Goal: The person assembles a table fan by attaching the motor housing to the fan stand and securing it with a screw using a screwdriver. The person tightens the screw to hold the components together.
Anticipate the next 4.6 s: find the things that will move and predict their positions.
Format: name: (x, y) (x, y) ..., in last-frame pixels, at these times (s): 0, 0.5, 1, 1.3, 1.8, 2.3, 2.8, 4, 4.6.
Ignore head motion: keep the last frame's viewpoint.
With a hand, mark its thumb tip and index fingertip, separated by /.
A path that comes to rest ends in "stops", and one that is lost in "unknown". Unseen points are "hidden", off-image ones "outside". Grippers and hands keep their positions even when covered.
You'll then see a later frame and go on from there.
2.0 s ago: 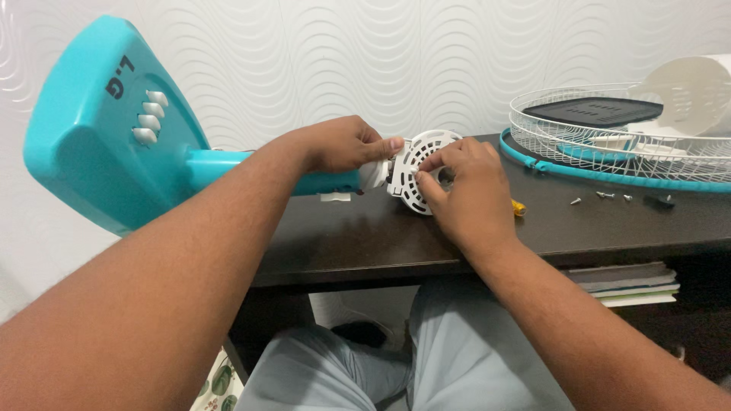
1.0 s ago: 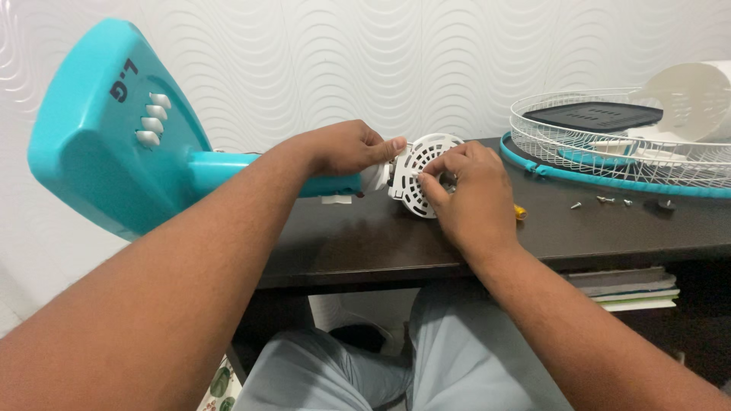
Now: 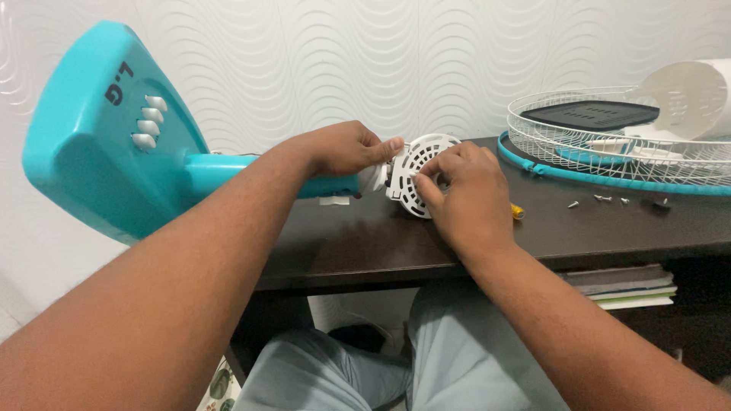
yellow-handled screwdriver: (516, 211) (516, 211) (516, 211) (516, 211) (516, 211) (516, 211) (516, 211) (488, 196) (494, 165)
left hand: (406, 148)/(379, 164) (404, 147)/(374, 171) (402, 149)/(376, 166) (407, 149)/(377, 162) (379, 394)/(370, 399) (383, 392)/(378, 400) (389, 393)/(384, 398) (410, 141)/(359, 188) (415, 166)/(360, 197)
right hand: (417, 181)/(428, 179) (420, 181)/(429, 179) (423, 182)/(427, 177) (421, 183)/(427, 176) (423, 172)/(430, 167) (421, 176)/(430, 173) (419, 177)/(426, 172) (486, 203)/(496, 183) (492, 179)/(503, 174)

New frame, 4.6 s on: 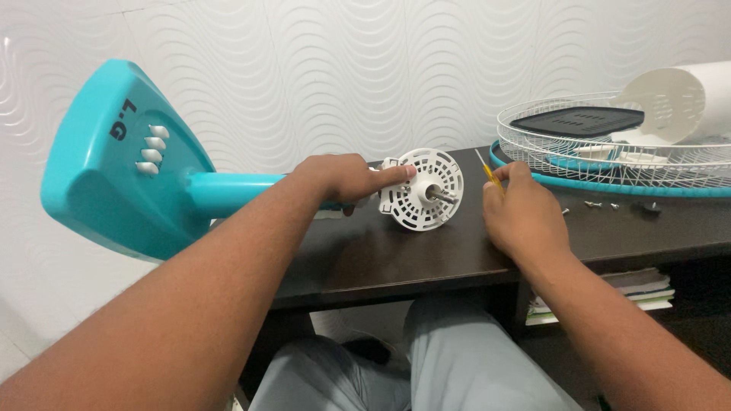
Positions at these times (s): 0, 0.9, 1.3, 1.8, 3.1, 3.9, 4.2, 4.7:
yellow-handled screwdriver: (491, 175) (478, 199) (479, 195) (465, 179) (453, 187) (444, 188) (450, 182) (451, 184)
right hand: (490, 188)/(501, 183) (459, 193)/(467, 188) (468, 194)/(472, 183) (447, 168)/(458, 173) (444, 179)/(460, 175) (465, 170)/(452, 170) (452, 179)/(465, 169) (440, 173)/(459, 180)

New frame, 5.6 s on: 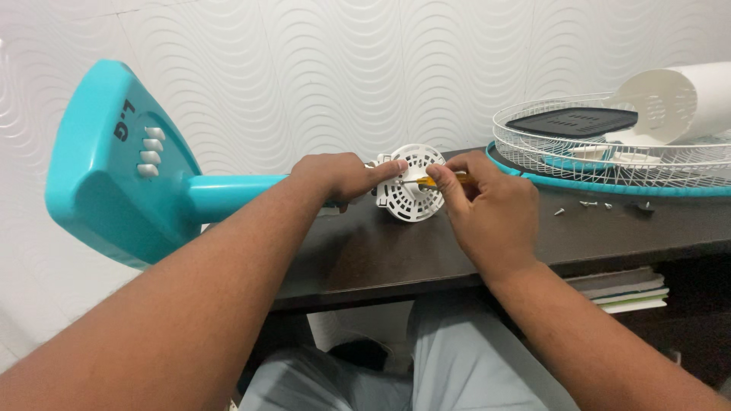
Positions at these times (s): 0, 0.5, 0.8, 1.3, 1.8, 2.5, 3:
right hand: (431, 170)/(450, 171) (447, 178)/(459, 158) (440, 173)/(460, 164) (444, 177)/(455, 166) (432, 169)/(453, 172) (433, 170)/(452, 193) (429, 173)/(447, 182)

